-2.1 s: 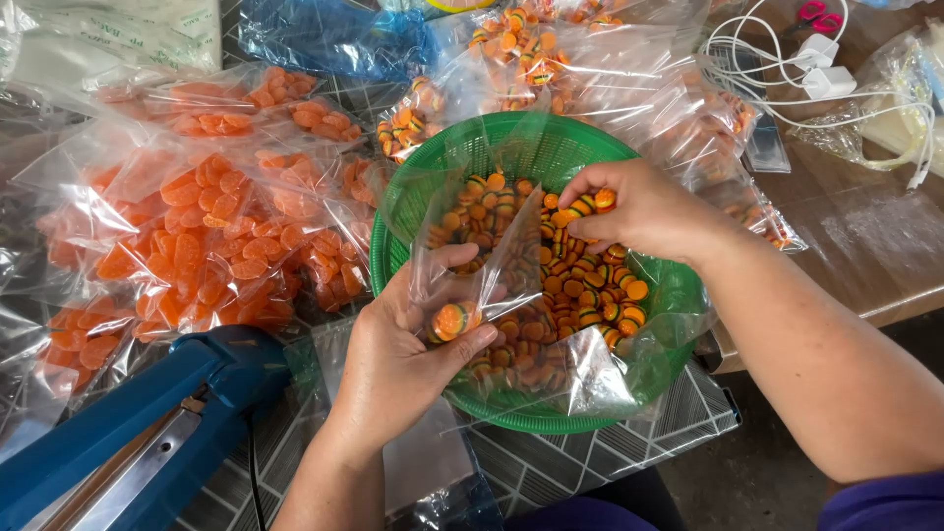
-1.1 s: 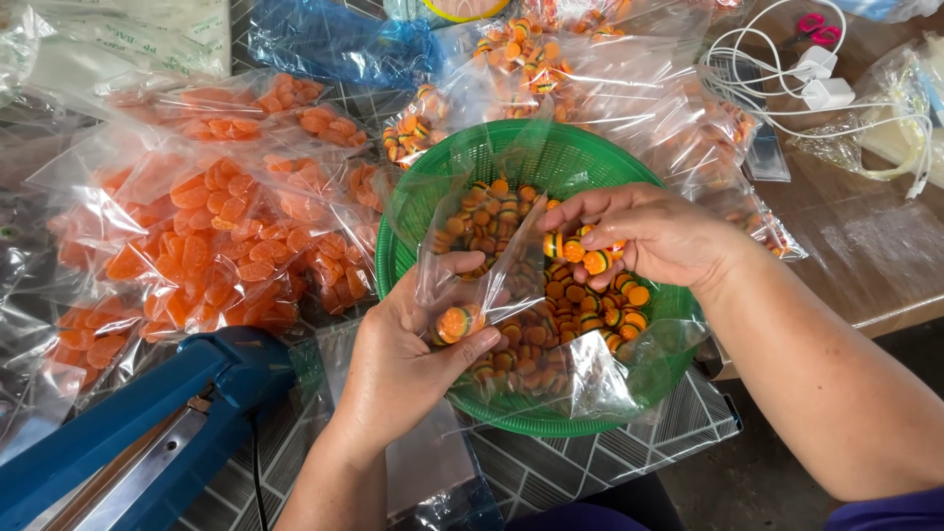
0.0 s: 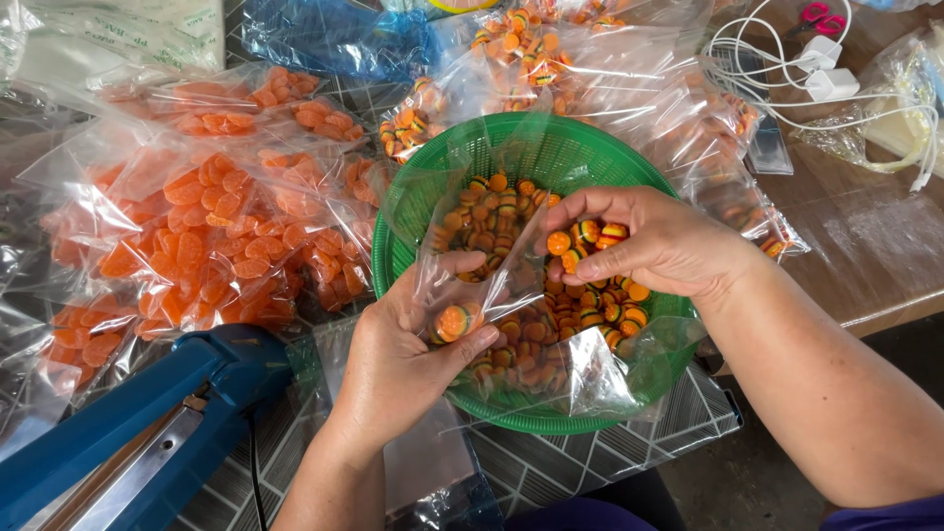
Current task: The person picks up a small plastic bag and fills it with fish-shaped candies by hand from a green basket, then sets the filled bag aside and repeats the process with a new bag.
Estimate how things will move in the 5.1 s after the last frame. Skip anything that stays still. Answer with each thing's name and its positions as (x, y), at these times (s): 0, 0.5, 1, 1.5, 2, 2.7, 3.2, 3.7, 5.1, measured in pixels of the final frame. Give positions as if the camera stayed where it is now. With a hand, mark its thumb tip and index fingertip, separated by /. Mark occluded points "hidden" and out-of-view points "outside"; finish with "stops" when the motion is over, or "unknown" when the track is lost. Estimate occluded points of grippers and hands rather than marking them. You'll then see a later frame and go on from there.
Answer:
small clear plastic bag: (478, 273) (471, 270) (503, 283) (497, 312) (491, 282) (489, 282) (505, 285) (471, 314) (452, 14)
handful of orange striped candies: (586, 240) (591, 236) (564, 169) (489, 327) (487, 307) (485, 309) (490, 314) (484, 312) hidden
left hand: (491, 333)/(477, 258) (495, 342)/(472, 251) (505, 358)/(493, 268) (510, 362)/(500, 275) (494, 350)/(484, 263) (494, 355)/(486, 266) (494, 352)/(488, 267) (499, 356)/(484, 284) (464, 319)/(482, 307)
right hand: (578, 275)/(554, 230) (582, 273)/(553, 233) (533, 234)/(488, 200) (474, 288)/(509, 316) (506, 317)/(515, 243) (534, 261)/(526, 240) (545, 203)/(537, 154) (457, 393)/(451, 304) outside

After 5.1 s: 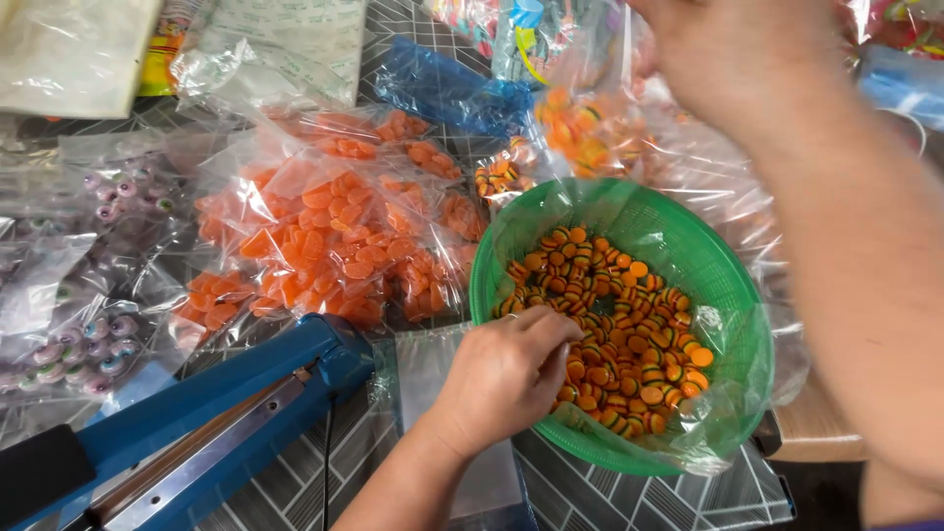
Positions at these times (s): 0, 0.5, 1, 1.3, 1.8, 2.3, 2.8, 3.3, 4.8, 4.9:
small clear plastic bag: (587, 96) (616, 125) hidden hidden hidden hidden hidden hidden hidden hidden
small clear plastic bag: hidden hidden hidden (440, 423) (451, 443) outside outside (508, 466) (625, 378) (627, 371)
left hand: (555, 343)/(573, 335) (552, 343)/(564, 321) (438, 315)/(450, 292) (470, 530)/(471, 510) outside/(475, 518) outside (596, 530)/(594, 523) (501, 394)/(519, 400) (603, 327)/(562, 364) (603, 316)/(592, 344)
right hand: outside/(636, 27) (553, 135)/(563, 99) (718, 316)/(689, 314) (821, 386)/(789, 346) (803, 428)/(777, 406) outside/(616, 526) outside (653, 344)/(630, 322) (688, 317)/(670, 277) (675, 310)/(657, 267)

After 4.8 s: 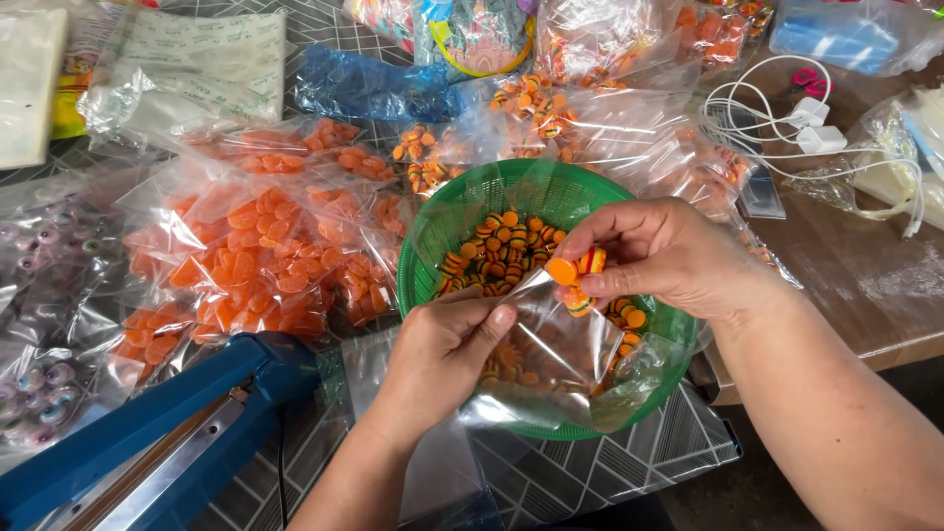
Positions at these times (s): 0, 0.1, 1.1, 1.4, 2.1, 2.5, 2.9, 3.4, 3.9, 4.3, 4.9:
small clear plastic bag: (543, 354) (542, 347) (516, 351) (517, 342) (475, 282) (469, 282) (467, 283) (466, 283) (466, 276) (474, 281) (482, 281)
handful of orange striped candies: (577, 276) (567, 267) (506, 356) (525, 360) (481, 316) (479, 313) (479, 313) (476, 312) (479, 311) (484, 311) (485, 317)
handful of orange striped candies: hidden hidden hidden hidden hidden hidden hidden hidden (579, 291) (570, 281) (582, 250)
left hand: (508, 309)/(478, 349) (503, 298)/(503, 326) (473, 322)/(502, 316) (531, 417)/(512, 295) (492, 349)/(474, 282) (486, 343)/(468, 323) (486, 341)/(472, 319) (484, 340)/(465, 329) (485, 342)/(475, 307) (491, 340)/(477, 279) (489, 347)/(477, 282)
right hand: (587, 288)/(566, 252) (570, 283)/(550, 244) (503, 354)/(504, 332) (491, 309)/(466, 298) (537, 311)/(484, 252) (547, 267)/(524, 263) (557, 307)/(519, 276) (557, 297)/(532, 297) (568, 273)/(574, 261) (580, 266)/(543, 254) (594, 235)/(562, 222)

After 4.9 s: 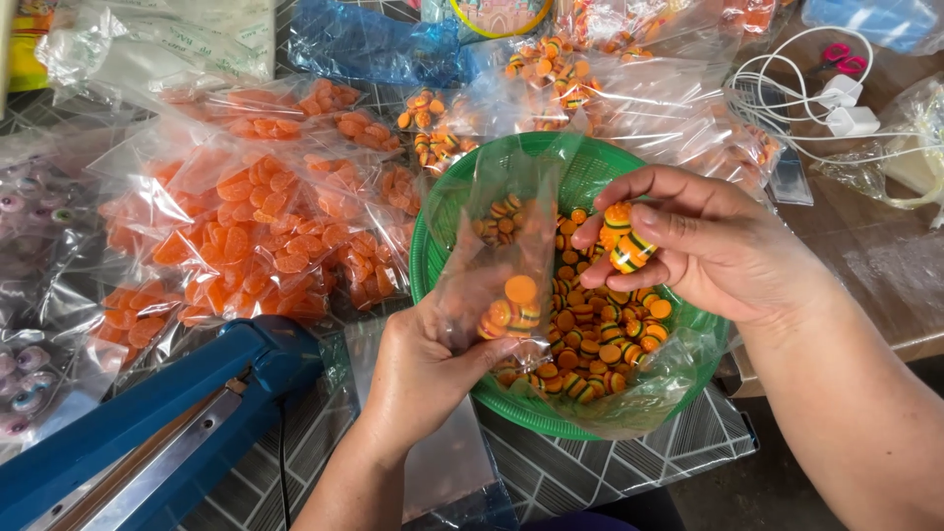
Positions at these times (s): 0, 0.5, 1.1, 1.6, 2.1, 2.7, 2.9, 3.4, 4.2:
small clear plastic bag: (504, 268) (471, 256) (524, 281) (544, 302) (527, 288) (505, 279) (504, 278) (506, 278) (526, 281)
handful of orange striped candies: (510, 310) (496, 301) (526, 326) (539, 334) hidden hidden hidden hidden hidden
handful of orange striped candies: (624, 239) (599, 264) (658, 201) (612, 240) (521, 322) (510, 313) (510, 313) (511, 314) hidden
left hand: (513, 342)/(502, 270) (504, 337)/(495, 295) (527, 358)/(520, 287) (538, 365)/(537, 294) (529, 370)/(519, 285) (521, 361)/(501, 268) (521, 359)/(502, 269) (522, 359)/(510, 294) (532, 365)/(513, 273)
right hand: (639, 222)/(602, 207) (611, 244)/(577, 234) (669, 220)/(635, 177) (594, 276)/(559, 260) (567, 198)/(544, 180) (583, 283)/(556, 275) (582, 291)/(551, 275) (578, 287)/(553, 279) (587, 174)/(553, 177)

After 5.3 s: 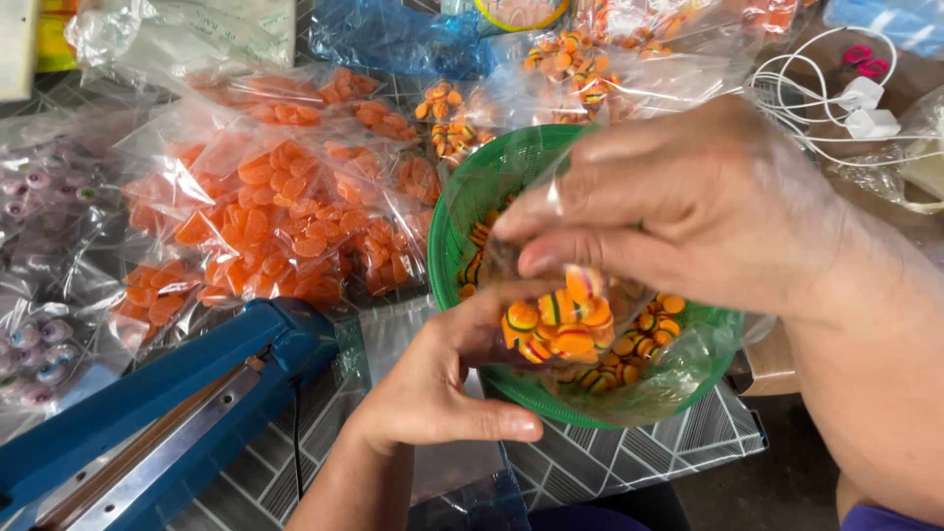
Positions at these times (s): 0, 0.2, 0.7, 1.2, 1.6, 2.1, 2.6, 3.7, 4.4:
small clear plastic bag: (563, 283) (553, 302) (533, 276) (559, 294) (560, 300) (551, 302) (543, 304) (538, 306) (532, 310)
left hand: (539, 430)/(553, 291) (547, 380)/(550, 316) (530, 343)/(530, 274) (543, 352)/(549, 322) (537, 351)/(566, 337) (554, 368)/(555, 333) (553, 374)/(548, 338) (559, 377)/(557, 327) (555, 368)/(559, 319)
right hand: (531, 252)/(506, 221) (502, 244)/(486, 221) (496, 207)/(486, 189) (516, 220)/(509, 198) (516, 218)/(509, 199) (502, 222)/(493, 206) (490, 230)/(482, 213) (487, 236)/(475, 219) (482, 243)/(469, 222)

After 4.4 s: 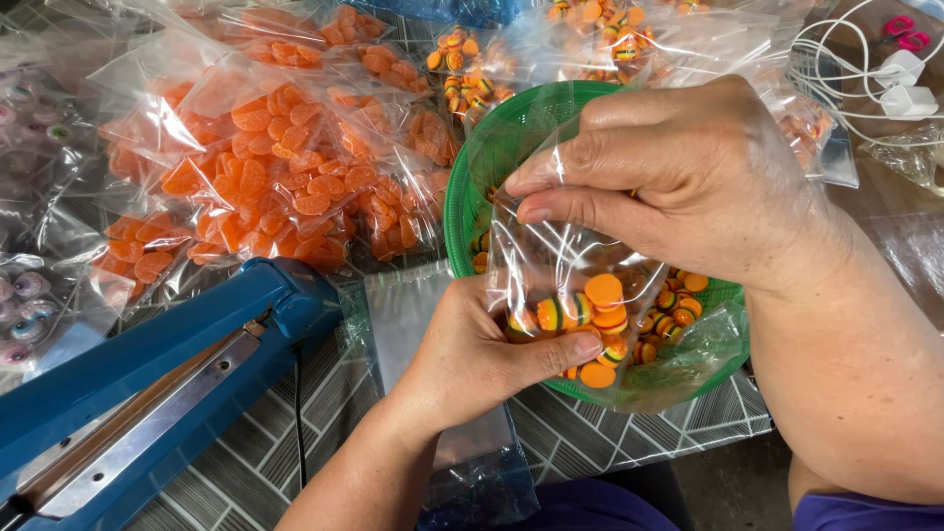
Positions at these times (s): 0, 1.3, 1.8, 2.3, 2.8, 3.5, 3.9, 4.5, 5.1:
small clear plastic bag: (575, 283) (593, 270) (593, 273) (583, 276) (582, 279) (583, 279) (589, 289) stops
left hand: (593, 348)/(597, 294) (545, 369)/(585, 261) (560, 350)/(576, 253) (586, 370)/(574, 232) (608, 369)/(584, 251) (589, 337)/(589, 266) (586, 323)/(587, 297) (573, 306)/(588, 290) (574, 306)/(585, 284)
right hand: (527, 204)/(514, 179) (582, 154)/(575, 167) (578, 155)/(572, 171) (567, 165)/(562, 174) (562, 175)/(557, 183) (563, 184)/(561, 187) (603, 325)/(575, 284) (580, 293)/(546, 274) (581, 315)/(579, 285)

